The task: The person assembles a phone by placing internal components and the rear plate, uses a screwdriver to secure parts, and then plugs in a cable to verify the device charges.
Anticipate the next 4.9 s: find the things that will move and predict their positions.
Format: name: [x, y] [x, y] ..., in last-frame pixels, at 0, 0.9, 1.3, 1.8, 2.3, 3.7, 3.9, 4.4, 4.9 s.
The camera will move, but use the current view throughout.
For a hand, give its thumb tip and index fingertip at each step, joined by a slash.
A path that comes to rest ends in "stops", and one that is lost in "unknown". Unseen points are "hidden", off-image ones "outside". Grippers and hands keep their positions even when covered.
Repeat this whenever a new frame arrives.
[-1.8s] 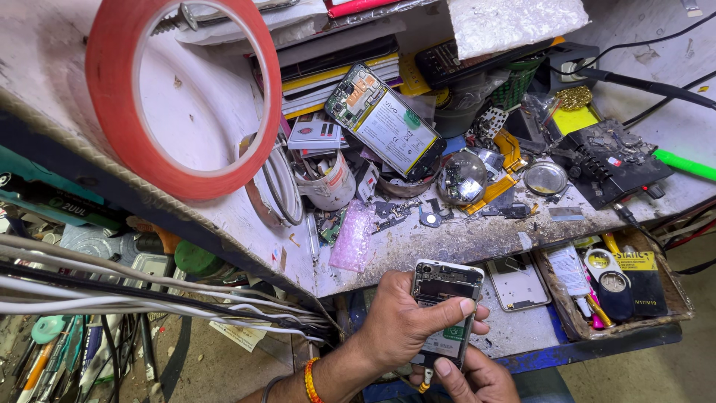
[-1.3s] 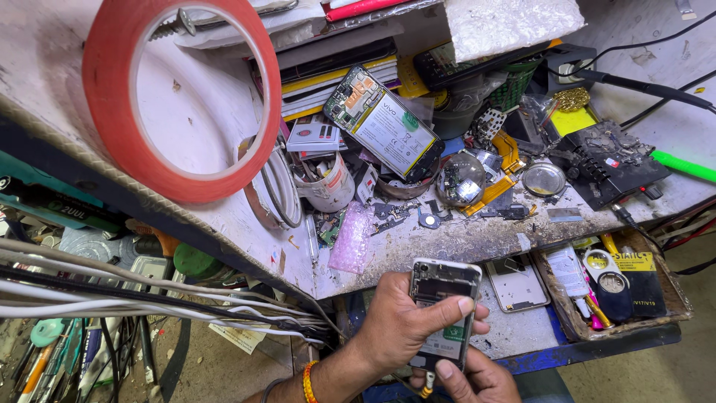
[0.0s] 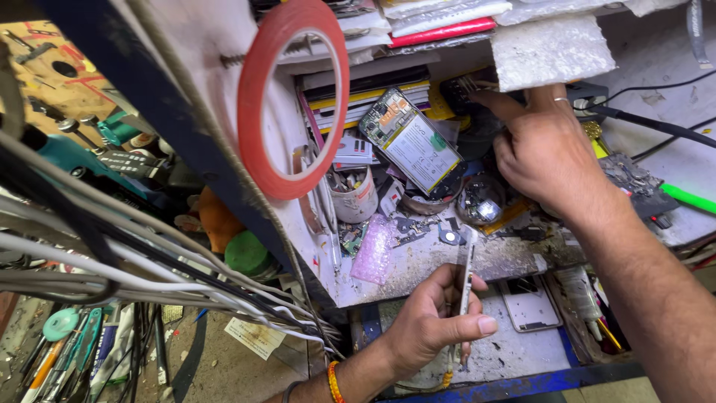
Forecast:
white smartphone with open back: [463, 298] [467, 293] [466, 288] [466, 291] [464, 290] [466, 285] stops
right hand: [505, 135]/[479, 92] [558, 99]/[559, 59] [570, 106]/[571, 56] [571, 107]/[577, 50] [587, 105]/[599, 46] [559, 103]/[553, 63] [545, 105]/[537, 90] [526, 122]/[529, 117] [529, 115]/[524, 101]

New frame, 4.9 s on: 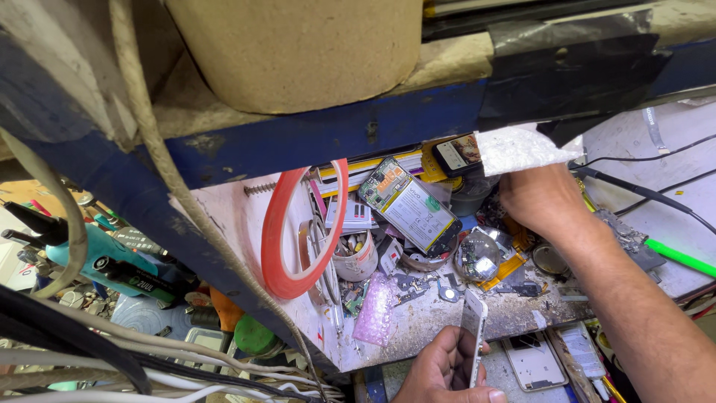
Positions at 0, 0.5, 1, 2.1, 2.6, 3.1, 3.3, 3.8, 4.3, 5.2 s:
white smartphone with open back: [472, 343] [474, 343] [471, 348] [484, 364] [484, 365] [487, 365] stops
left hand: [495, 391]/[482, 348] [496, 393]/[485, 349] [497, 396]/[483, 348] outside/[476, 352] outside/[471, 351] outside/[470, 350] outside/[471, 349] outside/[467, 352] stops
right hand: [510, 176]/[505, 162] [525, 180]/[521, 156] [551, 330]/[560, 298] [521, 390]/[512, 378] [526, 389]/[511, 382] [529, 390]/[512, 385] [528, 389]/[511, 384] [529, 391]/[512, 385] [529, 392]/[510, 385] [528, 396]/[510, 391]

